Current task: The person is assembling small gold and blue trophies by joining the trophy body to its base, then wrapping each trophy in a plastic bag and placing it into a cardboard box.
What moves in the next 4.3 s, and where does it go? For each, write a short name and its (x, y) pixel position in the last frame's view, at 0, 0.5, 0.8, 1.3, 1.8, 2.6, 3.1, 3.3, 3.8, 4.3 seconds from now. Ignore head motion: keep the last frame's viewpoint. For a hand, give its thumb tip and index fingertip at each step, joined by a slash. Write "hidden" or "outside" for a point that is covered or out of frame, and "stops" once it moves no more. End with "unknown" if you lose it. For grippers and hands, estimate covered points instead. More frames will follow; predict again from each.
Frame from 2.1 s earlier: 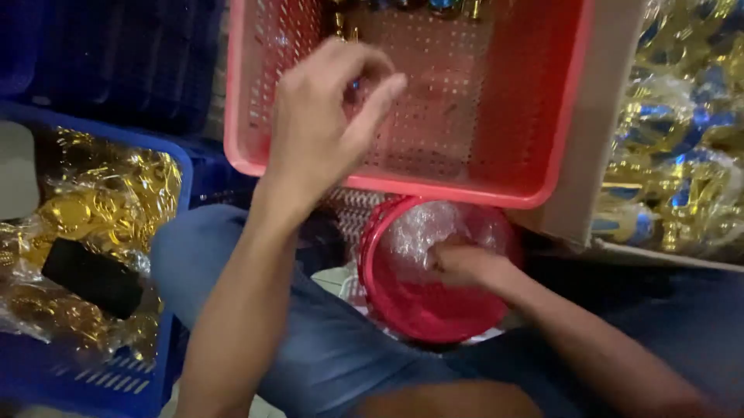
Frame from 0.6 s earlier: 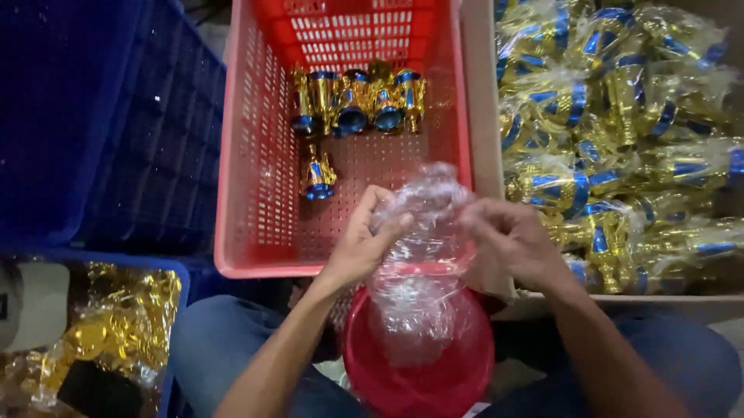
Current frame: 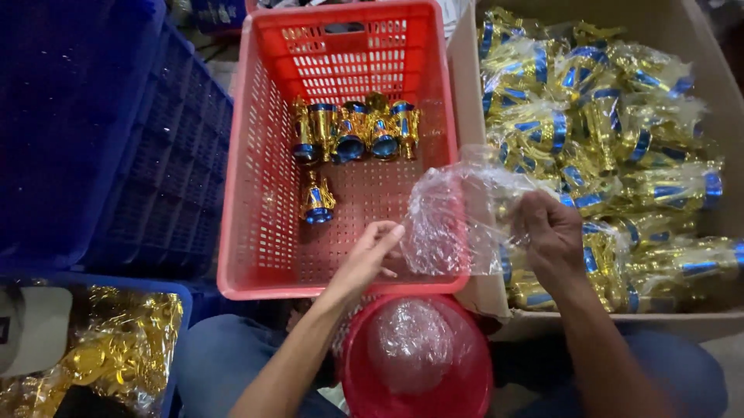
clear plastic bag: (465, 221) (421, 207) (420, 219) (425, 205) (418, 241) (369, 234) (381, 256) stops
gold and blue trophy: (384, 134) (384, 134) (384, 134) (384, 134) (384, 134) (384, 134) (384, 134) (384, 134) (387, 132) (384, 150)
left hand: (402, 228)/(398, 227) (393, 231)/(394, 233) (417, 268)/(415, 240) (358, 228)/(356, 221) (401, 250)/(399, 248) (373, 232)/(372, 229) (399, 250)/(390, 261) (402, 255)/(389, 254) unknown
right hand: (530, 191)/(508, 224) (456, 236)/(456, 221) (437, 247)/(429, 225) (495, 210)/(498, 202) (442, 248)/(440, 236) (404, 147)/(397, 127) (401, 153)/(381, 133) (392, 150)/(380, 135) (383, 138)/(388, 122) (382, 181)/(380, 151)

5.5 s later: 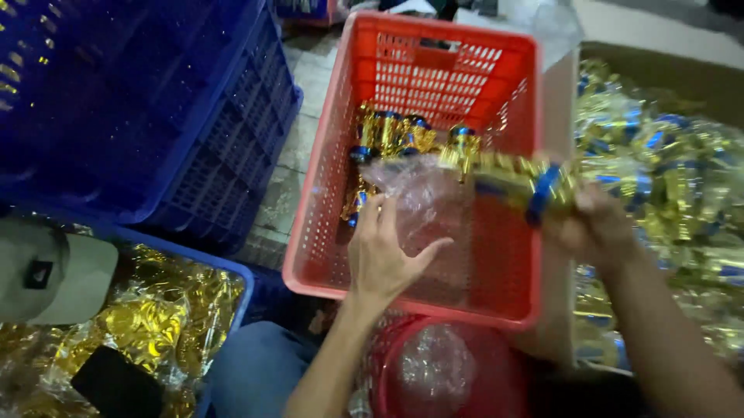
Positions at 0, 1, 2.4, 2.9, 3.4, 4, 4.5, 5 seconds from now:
clear plastic bag: (409, 197) (509, 302) (478, 233) (470, 237) (459, 228) (460, 230) (463, 213) (469, 210)
gold and blue trophy: (511, 186) (545, 252) (679, 248) (618, 307) (588, 236) (512, 262) (528, 239) (505, 246)
left hand: (448, 244)/(403, 197) (530, 287)/(489, 271) (457, 225)/(458, 234) (465, 230)/(465, 210) (499, 257)/(505, 241) (465, 211)/(463, 203) (498, 239)/(492, 224) (491, 226)/(484, 226)
right hand: (572, 199)/(531, 164) (592, 258)/(573, 208) (661, 260)/outside (595, 326)/(696, 309) (589, 241)/(644, 239) (476, 287)/(530, 261) (500, 257)/(568, 233) (469, 265)/(518, 245)

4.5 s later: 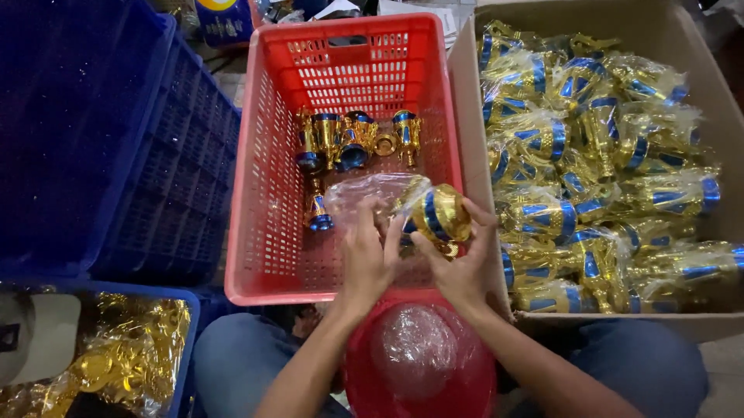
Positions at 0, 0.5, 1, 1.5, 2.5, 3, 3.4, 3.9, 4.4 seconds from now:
clear plastic bag: (370, 203) (377, 198) (441, 222) (471, 210) (427, 219) (397, 236) (407, 238) (410, 247) (411, 283)
gold and blue trophy: (430, 215) (416, 226) (437, 207) (461, 190) (416, 211) (386, 220) (385, 231) (405, 245) (406, 281)
left hand: (405, 221)/(398, 208) (395, 209)/(394, 210) (477, 292)/(480, 293) (475, 276)/(449, 256) (437, 259)/(421, 257) (384, 211)/(382, 231) (374, 220)/(361, 230) (325, 268)/(316, 277) (357, 246)/(354, 269)
right hand: (415, 237)/(469, 201) (396, 250)/(431, 222) (422, 221)/(463, 191) (493, 227)/(485, 219) (431, 225)/(453, 212) (416, 249)/(419, 232) (455, 228)/(466, 244) (508, 277)/(527, 293) (482, 251)/(470, 271)

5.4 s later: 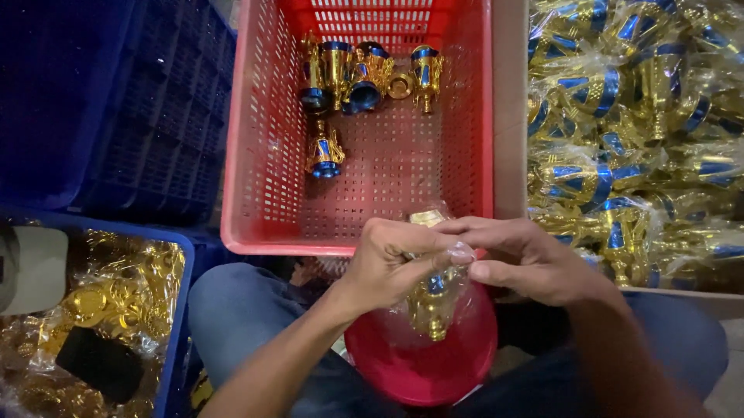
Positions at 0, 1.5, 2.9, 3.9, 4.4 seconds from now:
clear plastic bag: (436, 279) (454, 250) (440, 269) (460, 255) (463, 247)
gold and blue trophy: (434, 281) (454, 247) (440, 269) (460, 255) (463, 247)
left hand: (467, 257)/(478, 247) (416, 200)/(424, 238) (466, 235)/(478, 213) (469, 253)/(461, 237) (453, 224)/(459, 230)
right hand: (459, 270)/(432, 267) (480, 218)/(461, 225) (439, 260)/(431, 263) (467, 234)/(455, 233) (460, 236)/(489, 214)

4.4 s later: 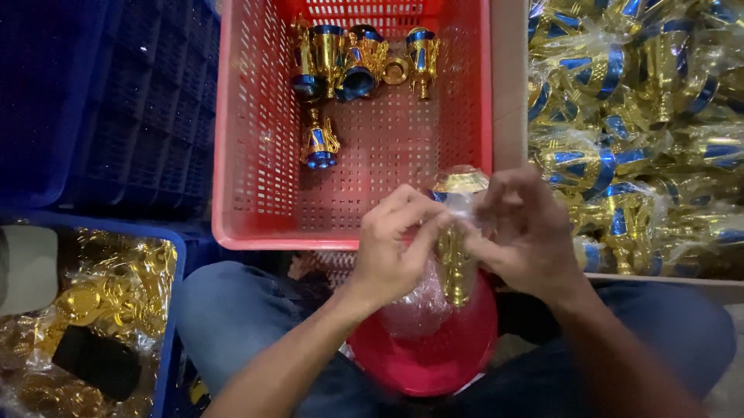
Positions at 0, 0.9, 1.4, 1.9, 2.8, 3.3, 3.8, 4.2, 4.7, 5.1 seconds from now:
clear plastic bag: (458, 235) (447, 247) (437, 243) (453, 227) (465, 236) (433, 209) (457, 215) (459, 223) stops
gold and blue trophy: (458, 235) (447, 247) (435, 243) (453, 227) (465, 236) (438, 211) (461, 217) (461, 226) stops
left hand: (447, 211)/(453, 218) (441, 215)/(437, 220) (447, 216)/(454, 211) (441, 210)/(440, 222) (434, 189)/(425, 201) (471, 241)/(466, 225) (447, 218)/(459, 217) (443, 222)/(471, 198) (436, 226)/(450, 225) (451, 234)/(453, 225)
right hand: (455, 223)/(485, 200) (456, 219)/(446, 202) (451, 250)/(445, 222) (446, 225)/(438, 220) (471, 205)/(466, 221) (445, 227)/(447, 228) (466, 228)/(453, 222) (460, 224)/(453, 225) (455, 233)/(445, 230) (462, 216)/(454, 218)

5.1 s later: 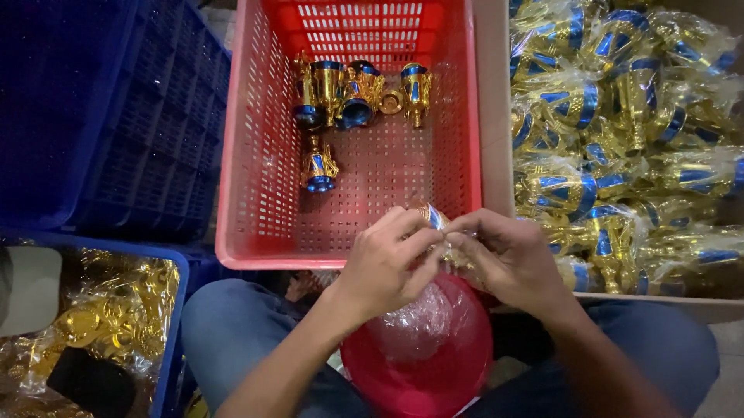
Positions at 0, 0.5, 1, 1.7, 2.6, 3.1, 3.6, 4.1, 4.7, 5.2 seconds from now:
clear plastic bag: (444, 240) (444, 234) (436, 227) (440, 227) (438, 228) (439, 226) (449, 233) (455, 230) (564, 194) (713, 218)
gold and blue trophy: (446, 243) (446, 236) (436, 230) (440, 229) (438, 228) (441, 226) (449, 233) (455, 230) (567, 194) (718, 216)
left hand: (442, 252)/(444, 243) (445, 237)/(444, 235) (437, 227)/(439, 230) (442, 230)/(437, 236) (438, 232)/(439, 228) (444, 241)/(449, 243) (442, 231)/(438, 233) (429, 230)/(425, 235) (405, 244)/(405, 237) (427, 236)/(427, 226)
right hand: (451, 235)/(444, 236) (450, 241)/(466, 209) (440, 228)/(440, 227) (442, 232)/(442, 215) (439, 237)/(436, 230) (441, 256)/(454, 258) (456, 252)/(467, 252) (453, 272)/(466, 231) (539, 217)/(587, 162) (694, 224)/outside

